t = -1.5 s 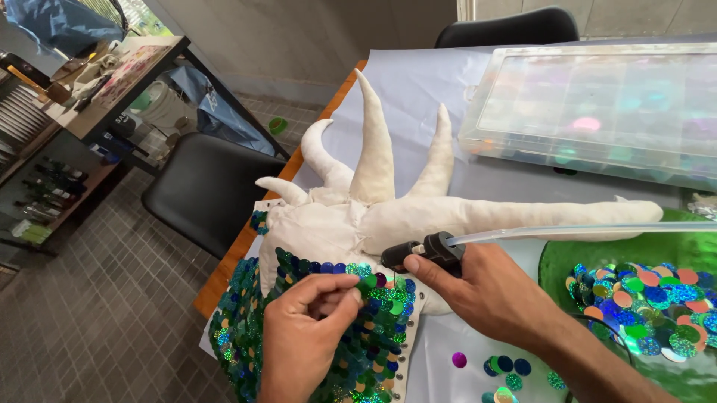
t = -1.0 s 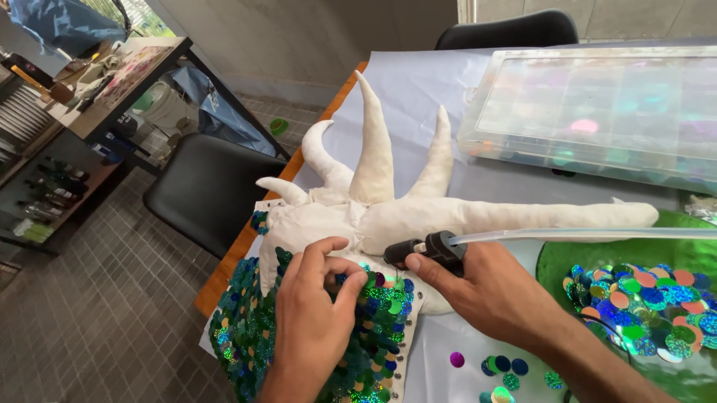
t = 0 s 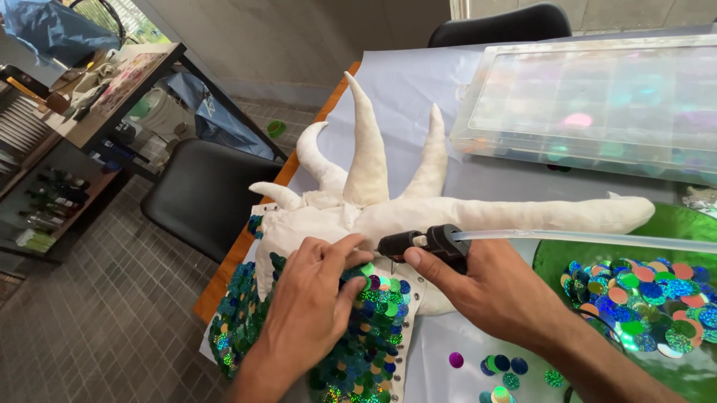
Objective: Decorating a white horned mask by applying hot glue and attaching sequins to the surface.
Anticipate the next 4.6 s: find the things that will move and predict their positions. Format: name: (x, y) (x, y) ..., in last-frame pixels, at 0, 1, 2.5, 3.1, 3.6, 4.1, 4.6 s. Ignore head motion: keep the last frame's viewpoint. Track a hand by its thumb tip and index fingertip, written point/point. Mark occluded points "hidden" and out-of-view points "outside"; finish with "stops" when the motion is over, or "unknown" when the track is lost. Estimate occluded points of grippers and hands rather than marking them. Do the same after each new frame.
left hand: (361, 283)/(365, 237) (358, 303)/(368, 278) (358, 322)/(367, 274) (359, 321)/(362, 280) (367, 296)/(360, 272) (377, 293)/(372, 275) (376, 314)/(372, 288)
right hand: (411, 251)/(451, 287) (417, 252)/(466, 288) (415, 250)/(406, 244) (421, 247)/(426, 256) (418, 249)/(418, 250) stops

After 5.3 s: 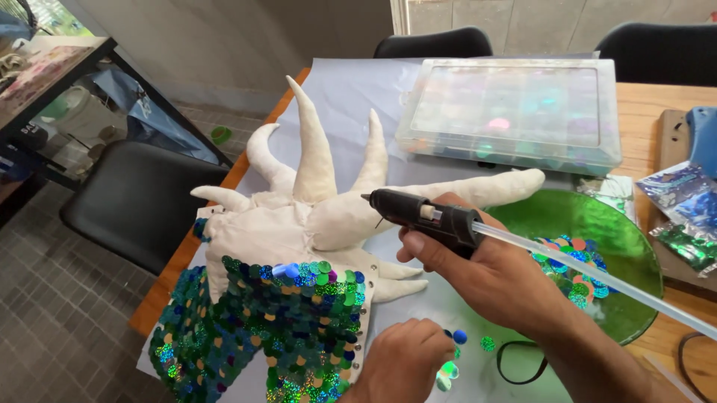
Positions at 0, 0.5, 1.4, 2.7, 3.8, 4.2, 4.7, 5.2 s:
black hot glue gun: (426, 216) (422, 216) (419, 219) (412, 220) (421, 221) (408, 230) (391, 231) (380, 232)
left hand: (441, 353)/(439, 359) (455, 356)/(449, 354) (445, 357)/(449, 348) (434, 370)/(440, 355) (467, 359)/(460, 355) (342, 284)/(350, 263) (340, 264)/(312, 257) (337, 266)/(315, 267)
right hand: (412, 239)/(398, 247) (411, 236)/(400, 241) (407, 238)/(411, 241) (400, 240)/(410, 244) (410, 242)/(415, 243) (397, 247)/(412, 258) (363, 262)/(376, 243) (351, 263)/(368, 250)

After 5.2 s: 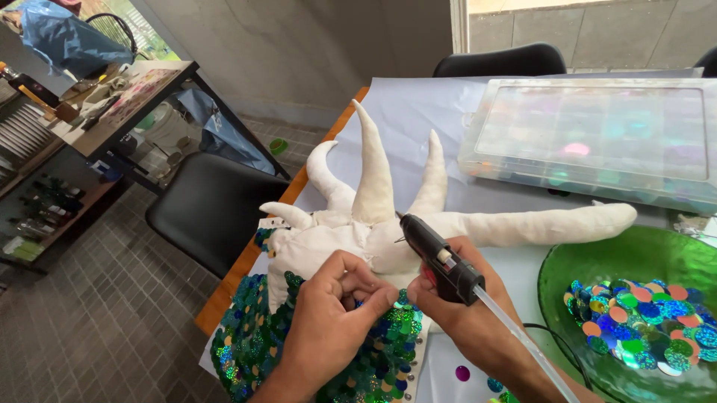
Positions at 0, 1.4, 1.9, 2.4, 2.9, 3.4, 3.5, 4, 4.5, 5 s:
black hot glue gun: (441, 259) (476, 231) (468, 253) (444, 271) (454, 255) (461, 295) (455, 301) (437, 309) (473, 259) (535, 302)
left hand: (395, 289)/(374, 289) (428, 307)/(436, 311) (390, 281)/(390, 270) (390, 289)/(391, 282) (370, 282)/(368, 276) (267, 286)/(272, 283) (262, 279)/(269, 277) (271, 268)/(269, 272) (277, 282)/(285, 279) (327, 343)/(334, 344)
right hand: (410, 287)/(427, 276) (457, 262)/(466, 260) (452, 274)/(497, 313) (428, 273)/(471, 320) (441, 273)/(463, 303) (421, 305)/(437, 300) (417, 309)/(435, 307) (408, 316)/(424, 303) (441, 268)/(456, 252) (498, 311)/(515, 304)

